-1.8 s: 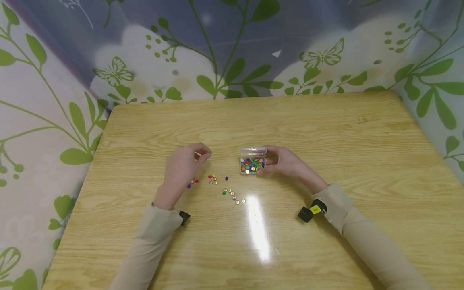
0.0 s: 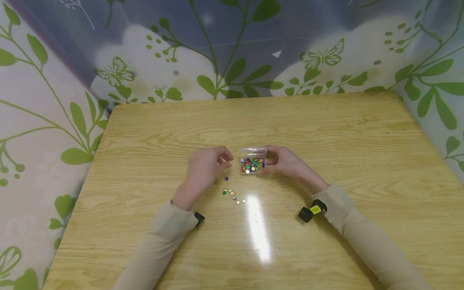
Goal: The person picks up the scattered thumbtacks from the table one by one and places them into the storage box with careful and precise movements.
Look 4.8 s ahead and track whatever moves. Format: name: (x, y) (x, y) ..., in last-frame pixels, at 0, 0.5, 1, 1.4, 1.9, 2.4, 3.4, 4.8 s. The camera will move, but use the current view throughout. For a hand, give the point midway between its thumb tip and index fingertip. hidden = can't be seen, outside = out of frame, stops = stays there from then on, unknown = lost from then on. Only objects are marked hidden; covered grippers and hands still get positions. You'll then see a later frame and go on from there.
pale pink thumbtack: (193, 178) (193, 178) (193, 178) (193, 178) (193, 178) (193, 177) (234, 165) hidden
left hand: (231, 162) (254, 161) (253, 159) (228, 153) (197, 169) (193, 174) (234, 164) (248, 156)

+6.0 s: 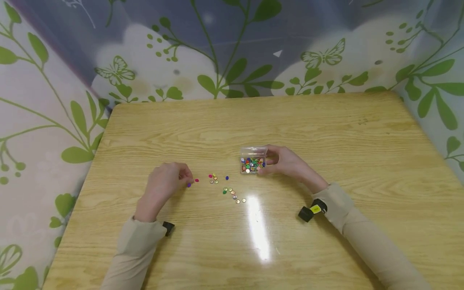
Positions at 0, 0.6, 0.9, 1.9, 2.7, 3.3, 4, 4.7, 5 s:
silver thumbtack: (191, 181) (199, 166) (220, 164) hidden hidden hidden hidden hidden hidden
magenta thumbtack: (197, 180) (197, 180) (197, 180) (197, 180) (197, 180) (197, 180) (197, 179) (229, 162) (243, 161)
left hand: (194, 179) (200, 165) (220, 164) (251, 155) (235, 154) (202, 169) (199, 175) (230, 161) (244, 160)

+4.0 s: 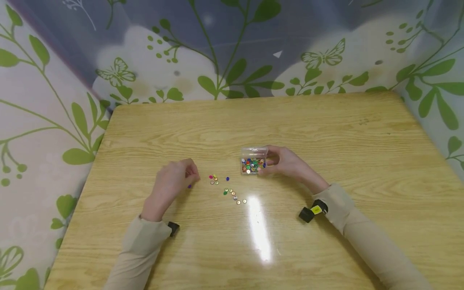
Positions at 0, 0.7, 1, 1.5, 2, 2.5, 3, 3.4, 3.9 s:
magenta thumbtack: (197, 180) (229, 163) (243, 162) hidden hidden hidden hidden hidden hidden
dark blue thumbtack: (190, 186) (190, 186) (190, 186) (190, 186) (190, 186) (190, 186) (193, 184) (195, 183) (216, 169)
left hand: (199, 175) (230, 162) (244, 161) (249, 157) (246, 156) (211, 159) (195, 182) (196, 180) (218, 170)

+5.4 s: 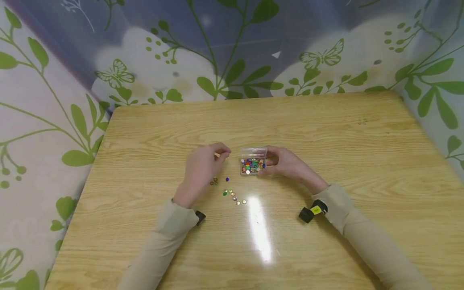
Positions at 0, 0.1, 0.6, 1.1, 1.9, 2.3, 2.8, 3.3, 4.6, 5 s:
magenta thumbtack: (210, 177) (210, 177) (212, 175) (215, 173) (218, 166) (234, 163) hidden hidden hidden hidden
dark blue thumbtack: (227, 179) (227, 179) (227, 179) (227, 179) (227, 179) (227, 179) (227, 179) (227, 179) (234, 167) (248, 163)
left hand: (230, 153) (224, 155) (217, 176) (218, 173) (220, 164) (235, 162) (250, 157) (239, 157) (235, 167) (248, 163)

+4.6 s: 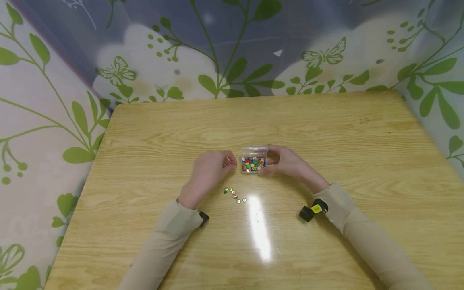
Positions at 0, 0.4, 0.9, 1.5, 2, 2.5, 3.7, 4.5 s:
dark blue thumbtack: (235, 166) (249, 162) hidden hidden hidden hidden hidden hidden
silver thumbtack: (212, 182) (212, 182) (212, 182) (212, 182) (212, 181) (207, 174) (245, 159) hidden
left hand: (236, 166) (249, 162) (254, 159) (232, 155) (214, 178) (208, 173) (246, 158) (229, 157)

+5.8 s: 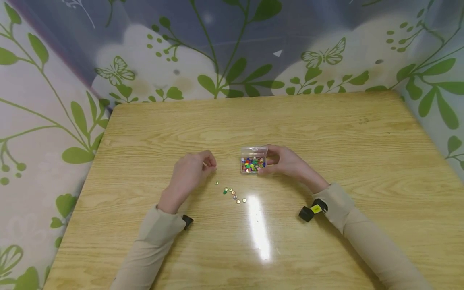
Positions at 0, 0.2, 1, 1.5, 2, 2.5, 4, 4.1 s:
gold thumbtack: (215, 168) (219, 166) (253, 163) (256, 166) stops
greenish gold thumbtack: (217, 183) (217, 183) (217, 183) (217, 183) (217, 183) (217, 183) (239, 162) (242, 161)
left hand: (216, 167) (220, 166) (254, 163) (255, 158) (238, 158) (220, 178) (239, 163) (243, 162)

